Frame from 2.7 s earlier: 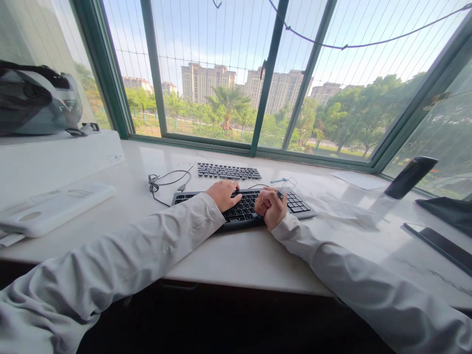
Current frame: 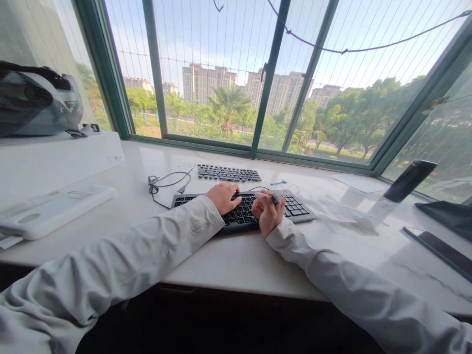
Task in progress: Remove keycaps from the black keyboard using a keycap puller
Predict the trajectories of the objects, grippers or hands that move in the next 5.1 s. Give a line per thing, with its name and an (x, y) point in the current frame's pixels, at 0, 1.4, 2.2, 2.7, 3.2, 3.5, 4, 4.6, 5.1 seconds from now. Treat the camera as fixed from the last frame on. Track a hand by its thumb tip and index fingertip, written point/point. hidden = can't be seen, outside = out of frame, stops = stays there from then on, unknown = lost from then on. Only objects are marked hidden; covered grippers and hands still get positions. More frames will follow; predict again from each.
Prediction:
black-handled wire keycap puller: hidden (255, 206) (246, 215) (286, 188) (274, 189) (270, 192) (273, 192) (274, 193) (277, 196)

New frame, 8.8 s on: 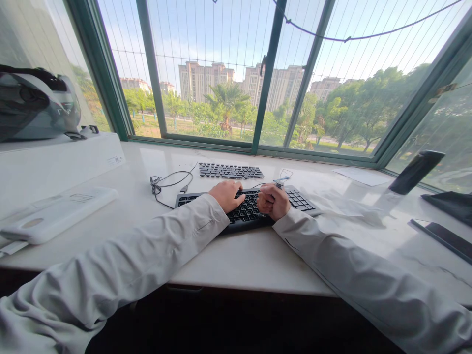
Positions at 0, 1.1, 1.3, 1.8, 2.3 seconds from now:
black-handled wire keycap puller: (277, 188) (265, 202) (263, 201) (255, 201) (273, 180)
right hand: (261, 188)/(274, 199) (258, 216)/(260, 209) (258, 217)/(260, 210) (255, 214)/(258, 212) (258, 181)/(264, 185)

